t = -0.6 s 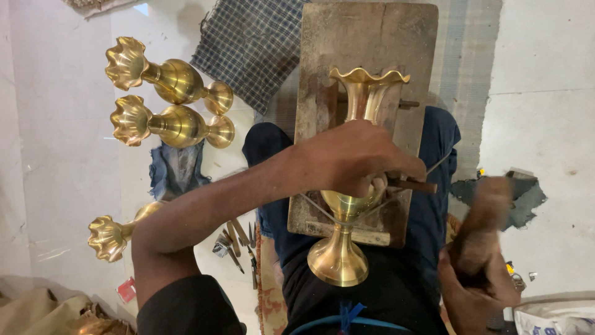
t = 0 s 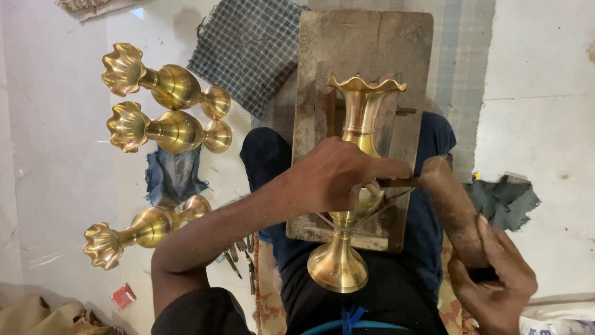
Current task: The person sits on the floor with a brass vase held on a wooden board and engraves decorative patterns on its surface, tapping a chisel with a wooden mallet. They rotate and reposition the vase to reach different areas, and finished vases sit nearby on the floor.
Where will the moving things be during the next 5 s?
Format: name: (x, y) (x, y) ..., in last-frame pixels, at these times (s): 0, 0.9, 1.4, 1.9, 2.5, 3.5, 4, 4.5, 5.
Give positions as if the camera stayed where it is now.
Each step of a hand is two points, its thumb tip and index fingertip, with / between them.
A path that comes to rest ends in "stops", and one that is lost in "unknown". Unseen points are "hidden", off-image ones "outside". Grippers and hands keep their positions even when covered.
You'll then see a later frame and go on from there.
wooden mallet stick: (457, 216) (450, 185) (447, 150) (403, 172) (369, 179) (458, 182) (445, 243) (455, 249) (497, 247)
small engraving chisel: (394, 182) (358, 181) (363, 176) (333, 188) hidden (372, 192) (396, 213) (388, 202) (387, 204)
left hand: (352, 186)/(413, 167) (346, 214)/(367, 165) (344, 203)/(357, 161) (334, 189)/(329, 178) (332, 196)/(330, 184) (348, 220)/(371, 182) (365, 202)/(406, 207) (357, 198)/(407, 197) (357, 193)/(403, 195)
right hand: (459, 256)/(483, 223) (513, 234)/(489, 176) (474, 215)/(454, 135) (449, 221)/(428, 164) (469, 210)/(389, 171) (480, 242)/(485, 183) (438, 268)/(465, 257) (426, 275)/(456, 252) (443, 268)/(466, 246)

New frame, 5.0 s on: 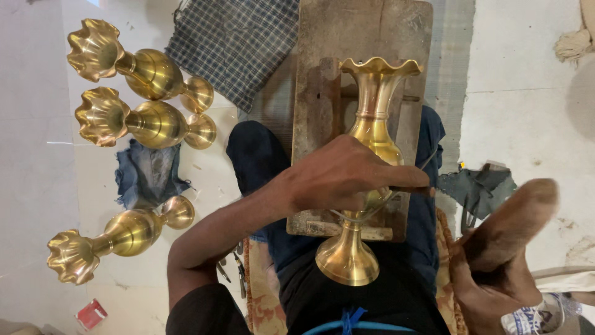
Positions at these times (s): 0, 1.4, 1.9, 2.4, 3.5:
wooden mallet stick: (507, 228) (402, 171) (372, 218) (422, 168) (433, 143)
small engraving chisel: (409, 189) hidden hidden (351, 177) (375, 173)
left hand: (374, 180)/(428, 178) (345, 189)/(342, 188) (340, 189)/(339, 185) (356, 179)/(349, 165) (359, 188)/(373, 171)
right hand: (454, 253)/(476, 230) (498, 213)/(419, 167) (471, 238)/(391, 200) (477, 213)/(448, 150) (492, 199)/(460, 142)

